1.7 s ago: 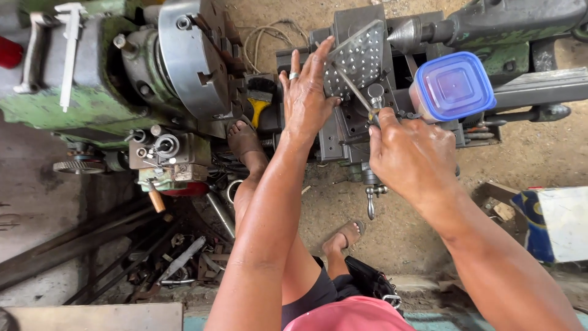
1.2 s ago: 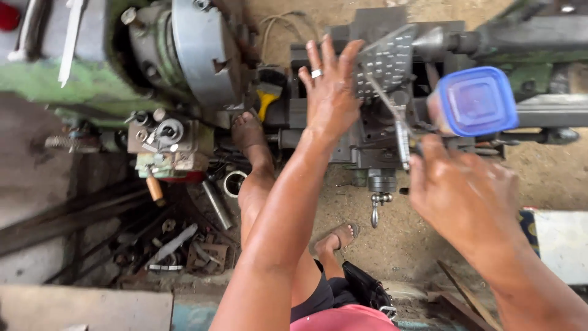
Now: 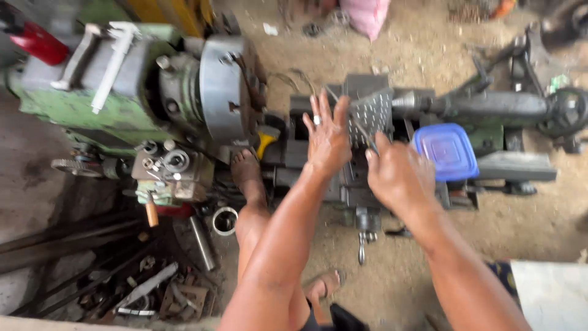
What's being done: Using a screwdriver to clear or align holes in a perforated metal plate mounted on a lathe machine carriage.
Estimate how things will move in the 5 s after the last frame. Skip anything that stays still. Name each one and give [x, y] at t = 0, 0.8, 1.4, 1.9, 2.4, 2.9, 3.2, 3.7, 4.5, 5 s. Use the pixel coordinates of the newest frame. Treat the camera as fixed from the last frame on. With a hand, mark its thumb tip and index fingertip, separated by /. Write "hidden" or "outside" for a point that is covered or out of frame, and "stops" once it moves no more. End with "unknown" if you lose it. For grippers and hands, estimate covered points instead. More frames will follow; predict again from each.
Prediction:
long thin metal file (screwdriver-like) with black handle: [361, 131] [376, 146] [352, 123] [351, 119] [371, 145] [372, 145] [360, 134] [410, 191] [387, 173] [383, 143]
left hand: [346, 148]/[346, 102] [342, 147]/[346, 103] [347, 144]/[343, 105] [342, 147]/[342, 105] [339, 146]/[340, 102] [334, 139]/[340, 104] [338, 147]/[342, 105] [330, 140]/[339, 99] [336, 149]/[341, 101] [337, 149]/[340, 104]
right hand: [372, 155]/[380, 144] [381, 177]/[389, 155] [356, 142]/[367, 142] [358, 148]/[374, 150] [374, 162]/[386, 161] [374, 172]/[372, 173] [366, 155]/[380, 157] [421, 229]/[433, 209] [392, 210]/[409, 198] [385, 172]/[399, 183]

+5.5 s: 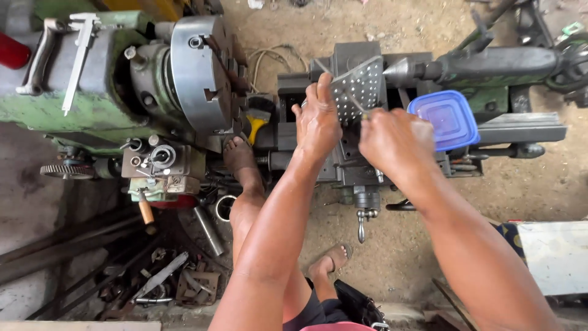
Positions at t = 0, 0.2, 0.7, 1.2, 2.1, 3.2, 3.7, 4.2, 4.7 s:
long thin metal file (screwdriver-like) with black handle: [355, 101] [378, 115] [360, 99] [349, 92] [403, 149] [378, 107] [399, 117] [385, 110] [376, 104]
right hand: [370, 137]/[388, 142] [385, 136]/[402, 143] [367, 116]/[388, 127] [361, 114]/[373, 123] [418, 184]/[426, 165] [391, 123]/[400, 131] [414, 135]/[430, 150] [399, 120]/[412, 135] [388, 120]/[402, 141]

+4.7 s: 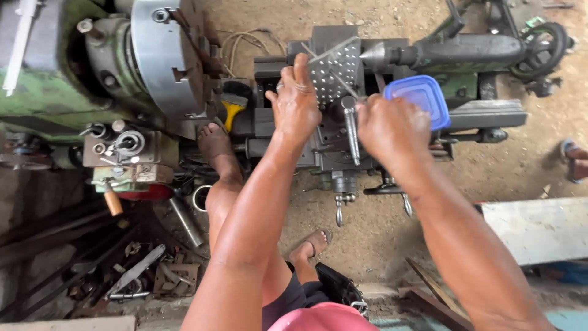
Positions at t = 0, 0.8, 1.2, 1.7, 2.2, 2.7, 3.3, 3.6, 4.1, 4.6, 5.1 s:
long thin metal file (screwdriver-like) with black handle: [349, 89] [423, 143] [375, 137] [373, 118] [354, 92] [352, 83] [348, 82] [372, 103] [340, 74] [327, 64] [368, 101]
left hand: [304, 106]/[304, 58] [303, 113]/[306, 60] [310, 112]/[300, 57] [318, 99]/[303, 55] [297, 45]/[299, 46] [303, 56]/[288, 26] [301, 34]/[277, 18] [302, 35]/[277, 14] stops
right hand: [361, 105]/[375, 126] [436, 181]/[446, 170] [383, 177]/[390, 156] [377, 150]/[385, 137] [365, 113]/[371, 96] [374, 122]/[365, 96] [367, 119]/[364, 100] [389, 136]/[386, 118] [357, 103]/[355, 99] [345, 81]/[344, 77] [387, 115]/[401, 121]

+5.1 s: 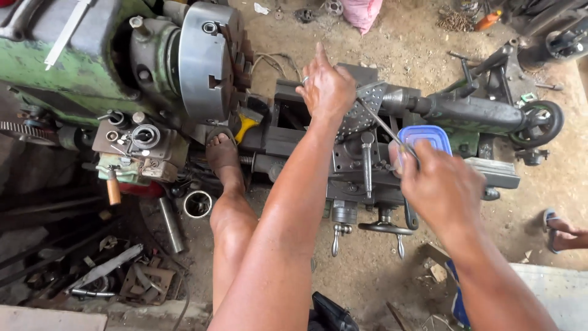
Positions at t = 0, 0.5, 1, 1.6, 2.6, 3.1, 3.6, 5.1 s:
long thin metal file (screwdriver-like) with black handle: [390, 133] [380, 119] [405, 141] [363, 101] [378, 160] [382, 121] [378, 117] [377, 132]
left hand: [339, 67]/[316, 41] [340, 67]/[320, 41] [340, 69]/[320, 41] [334, 68]/[324, 39] [327, 61]/[323, 41] [317, 66]/[313, 40] [321, 68]/[319, 40] [321, 69]/[316, 44]
right hand: [407, 149]/[418, 157] [399, 135]/[409, 141] [427, 158]/[437, 171] [368, 126]/[371, 133] [377, 208]/[385, 186] [387, 153]/[381, 142] [384, 150]/[376, 137] [388, 168]/[393, 142]

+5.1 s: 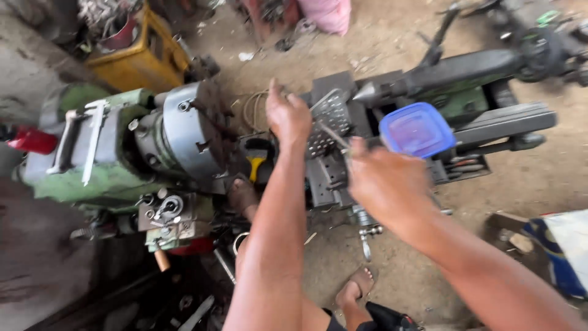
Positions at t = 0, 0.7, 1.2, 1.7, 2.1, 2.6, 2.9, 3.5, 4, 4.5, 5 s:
long thin metal file (screwdriver-like) with black handle: [338, 139] [338, 142] [373, 163] [371, 155] [359, 133] [401, 156] [386, 154] [377, 163] [369, 154] [360, 139] [346, 135]
right hand: [358, 167]/[358, 141] [358, 166]/[361, 151] [394, 192]/[398, 173] [386, 181]/[395, 158] [370, 140]/[387, 144] [424, 167]/[437, 178] [408, 173]/[417, 173] [401, 183]/[411, 178] [393, 173]/[401, 177] [369, 148]/[366, 156] [365, 159]/[359, 147]

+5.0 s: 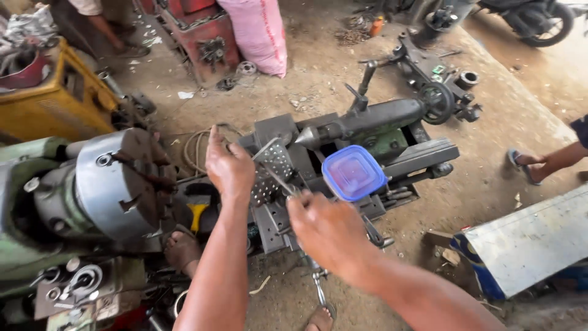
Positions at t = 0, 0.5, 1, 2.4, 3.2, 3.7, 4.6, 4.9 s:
long thin metal file (screwdriver-like) with black handle: [286, 186] [264, 169] [263, 166] [281, 177] [272, 166] [311, 190] [284, 165] [278, 161]
left hand: [226, 148]/[212, 126] [229, 142]/[212, 127] [231, 145]/[211, 127] [233, 143]/[212, 126] [234, 144]/[212, 128] [238, 146]/[218, 130] [265, 130]/[246, 112] [269, 131]/[249, 120]
right hand: [307, 209]/[300, 197] [276, 186]/[276, 190] [273, 175]/[275, 169] [295, 185]/[300, 184] [288, 173]/[307, 180] [329, 204]/[351, 201] [297, 184]/[283, 172] [290, 189]/[278, 182]

